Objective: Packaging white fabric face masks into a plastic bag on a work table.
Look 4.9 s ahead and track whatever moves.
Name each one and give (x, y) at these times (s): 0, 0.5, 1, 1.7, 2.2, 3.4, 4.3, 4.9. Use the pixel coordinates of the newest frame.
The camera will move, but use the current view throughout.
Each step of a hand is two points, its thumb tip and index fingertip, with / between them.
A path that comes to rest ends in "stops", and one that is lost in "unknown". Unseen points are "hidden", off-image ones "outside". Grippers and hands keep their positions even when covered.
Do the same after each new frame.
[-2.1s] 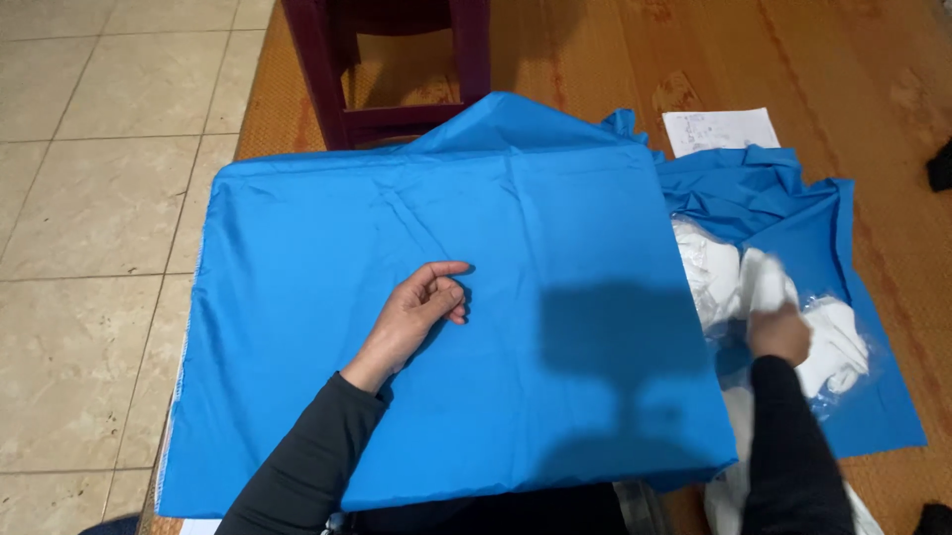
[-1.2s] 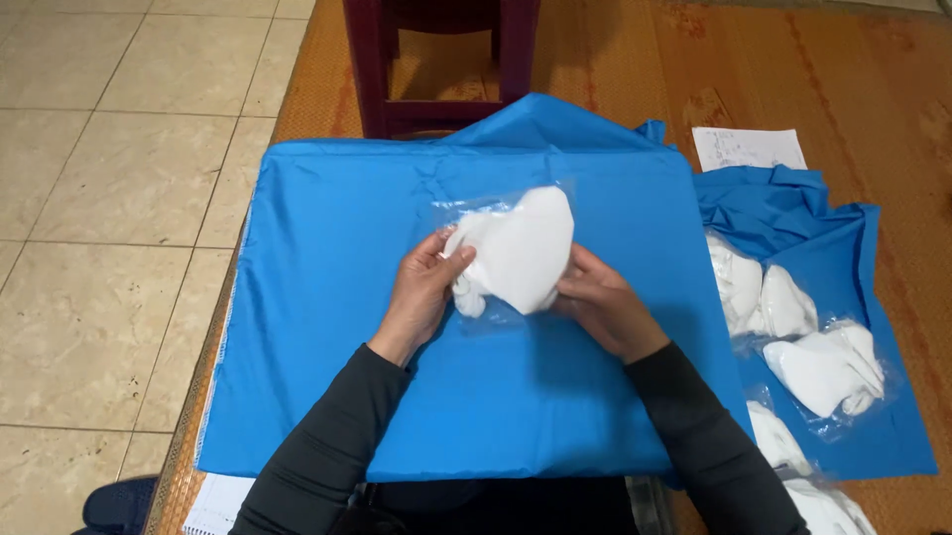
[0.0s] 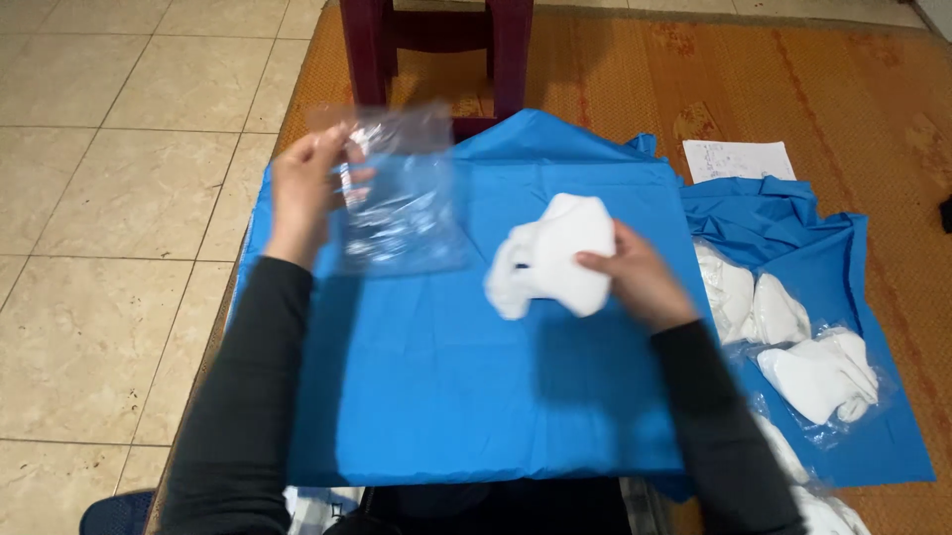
clear plastic bag: (393, 190) (345, 237) stops
bundle of white face masks: (558, 257) (635, 225) (633, 218) stops
white face mask: hidden hidden hidden (642, 199) (599, 202) (515, 250) stops
left hand: (342, 125)/(348, 136) (331, 183)/(291, 150) (473, 256)/(477, 233) (465, 250)/(474, 237) (478, 248)/(474, 216) (449, 259)/(456, 248) stops
right hand: (566, 258)/(581, 216) (643, 214)/(671, 194) (645, 205)/(674, 182) (657, 202)/(680, 187) (635, 202)/(638, 195) (553, 255)/(544, 243) (668, 227)/(698, 218) (677, 227)/(687, 219)

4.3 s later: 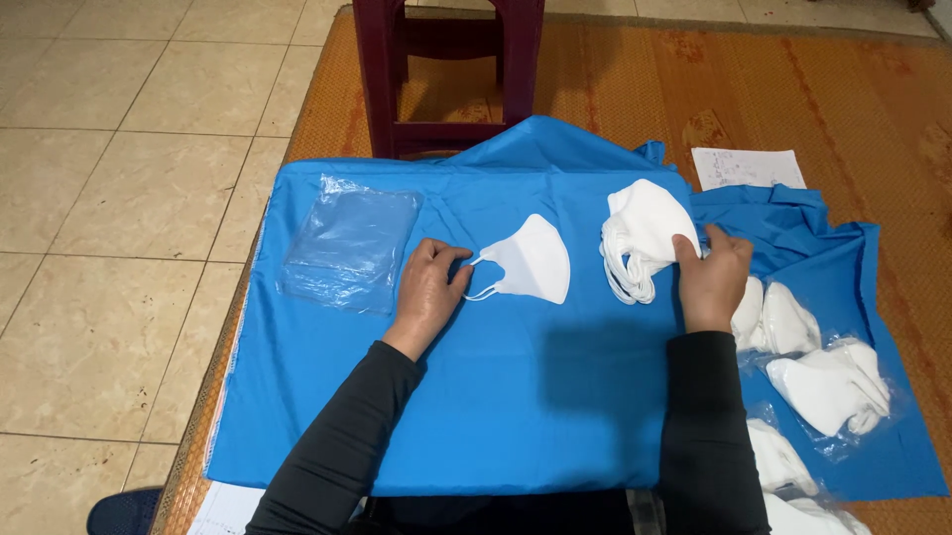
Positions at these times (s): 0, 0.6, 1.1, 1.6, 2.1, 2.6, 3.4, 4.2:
white face mask: hidden (654, 219) (658, 217) (561, 230) (530, 249) (528, 259) (533, 274) (533, 274)
left hand: (467, 268)/(467, 255) (466, 268)/(467, 255) (466, 269)/(466, 256) (494, 267)/(480, 215) (471, 267)/(476, 248) (465, 269)/(471, 256) (472, 270)/(467, 247) (470, 263)/(467, 249)
right hand: (680, 239)/(711, 230) (689, 239)/(700, 231) (700, 237)/(708, 231) (617, 248)/(622, 236) (571, 266)/(572, 240) (562, 273)/(560, 255) (665, 235)/(673, 217) (679, 243)/(699, 232)

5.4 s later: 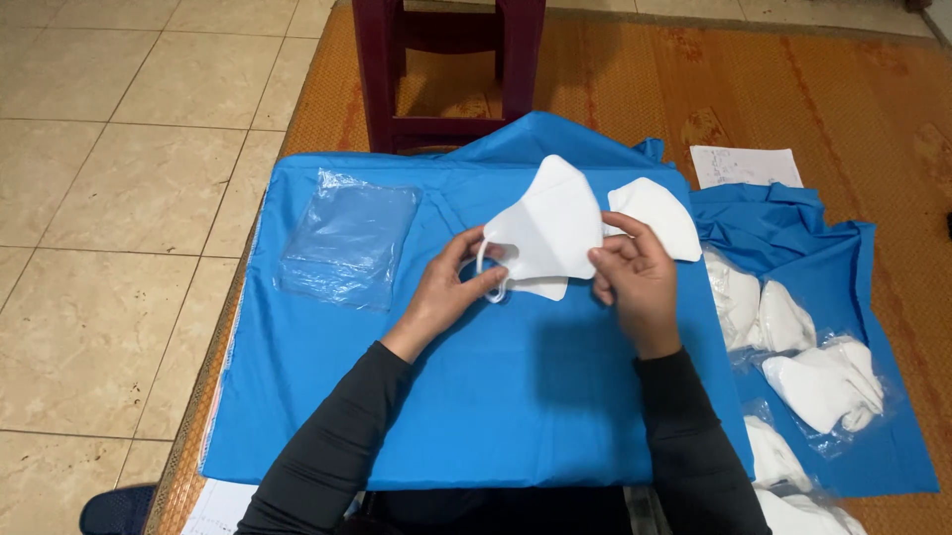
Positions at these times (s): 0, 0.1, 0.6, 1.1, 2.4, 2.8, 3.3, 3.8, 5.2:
white face mask: (550, 223) (541, 226) (529, 253) (525, 255) (528, 256) (528, 256) (528, 256) (528, 256) hidden
white face mask: hidden hidden hidden hidden hidden (661, 218) (665, 216) (636, 212) (534, 248)
left hand: (508, 276)/(492, 226) (486, 261)/(484, 236) (463, 261)/(470, 246) (462, 265)/(469, 253) (468, 258)/(466, 243) (468, 259)/(466, 243) (468, 259)/(466, 243) (487, 258)/(475, 228) (464, 263)/(471, 246)
right hand: (591, 252)/(604, 218) (581, 254)/(591, 217) (569, 267)/(567, 242) (559, 274)/(557, 251) (679, 241)/(699, 233) (681, 243)/(699, 232) (692, 242)/(702, 228) (670, 229)/(675, 221) (569, 266)/(565, 239)

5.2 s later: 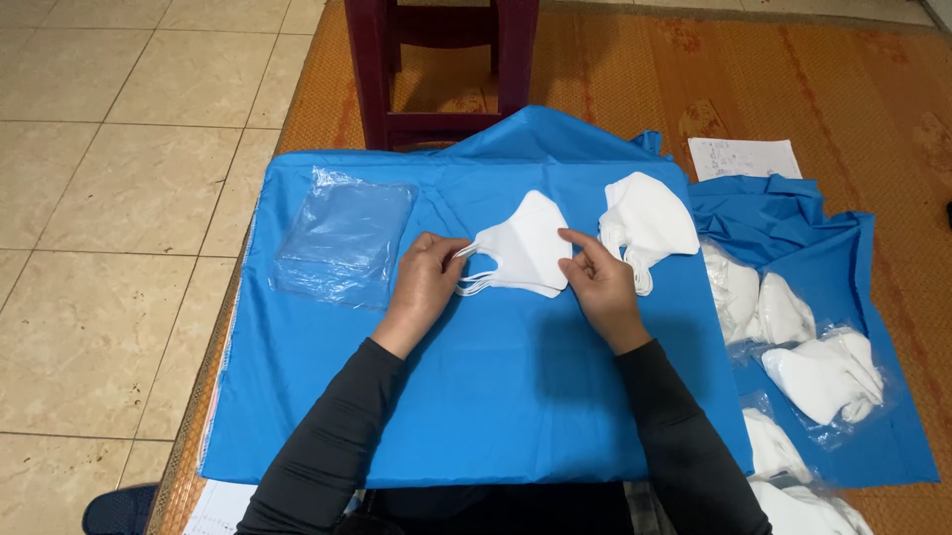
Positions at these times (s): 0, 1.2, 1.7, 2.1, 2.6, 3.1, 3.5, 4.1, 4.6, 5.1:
white face mask: hidden hidden (656, 212) (659, 209) (629, 204) (544, 215) (530, 235) (526, 251) stops
right hand: (566, 260)/(562, 234) (669, 233)/(685, 211) (674, 236)/(696, 224) (691, 232)/(702, 219) (679, 217)/(685, 212) (584, 245)/(595, 206) (573, 257)/(571, 224) (560, 266)/(551, 243) (559, 269)/(551, 249) (681, 229)/(707, 207)

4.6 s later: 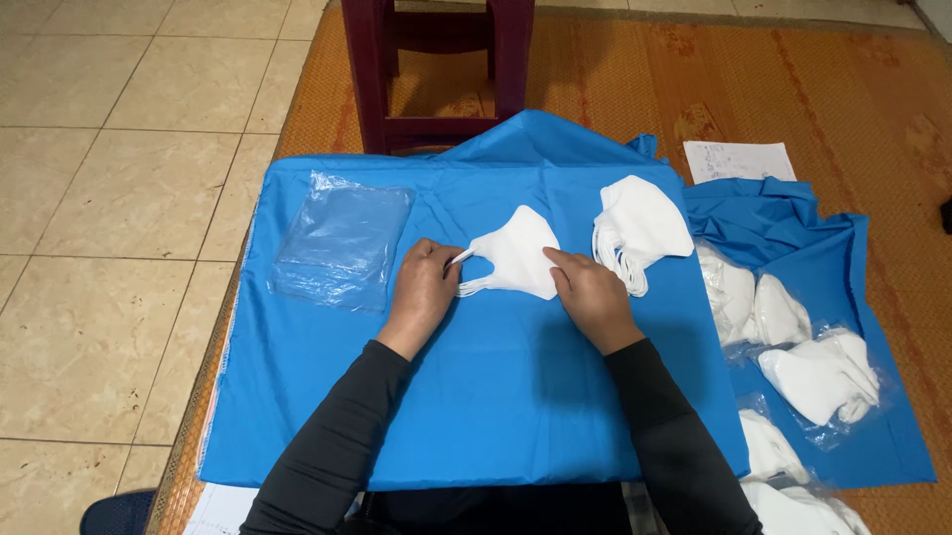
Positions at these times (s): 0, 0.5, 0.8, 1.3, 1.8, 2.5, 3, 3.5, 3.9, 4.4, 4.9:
white face mask: hidden hidden hidden (647, 211) (640, 210) (545, 220) (523, 247) stops
left hand: (456, 267)/(461, 253) (466, 258)/(455, 243) (463, 256)/(455, 242) (459, 256)/(454, 243) (463, 258)/(456, 243) (475, 249)/(476, 238) (456, 265)/(459, 251) (462, 268)/(464, 251) (455, 265)/(463, 252) (467, 264)/(460, 244) (466, 255)/(459, 243)
right hand: (555, 271)/(547, 252) (675, 231)/(700, 209) (666, 236)/(692, 226) (681, 233)/(690, 225) (681, 217)/(688, 215) (589, 241)/(596, 216) (561, 261)/(559, 229) (555, 264)/(548, 243) (555, 266)/(547, 249) (666, 232)/(682, 211) (671, 238)/(689, 228)

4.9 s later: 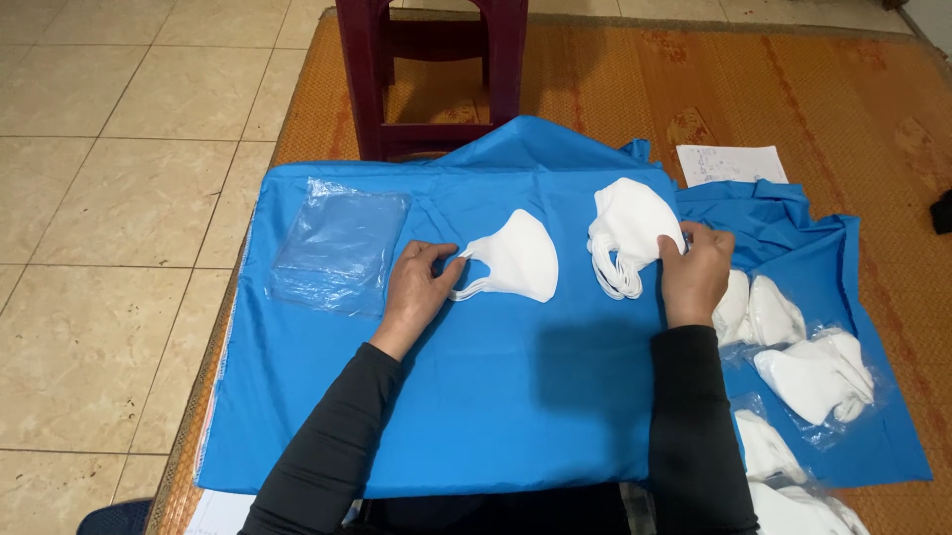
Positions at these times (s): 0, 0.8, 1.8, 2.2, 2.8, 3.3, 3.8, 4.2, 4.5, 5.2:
white face mask: (641, 220) (612, 212) (513, 247) (510, 255) (516, 257) stops
white face mask: hidden hidden hidden hidden hidden hidden (640, 219) (645, 217) (643, 209) (528, 233)
right hand: (664, 241)/(682, 231) (655, 225)/(669, 217) (551, 274)/(546, 243) (551, 279)/(544, 253) (556, 270)/(556, 246) (657, 242)/(699, 223) (668, 239)/(684, 232) (678, 234)/(686, 224) (682, 218)/(683, 216) (568, 253)/(579, 214)

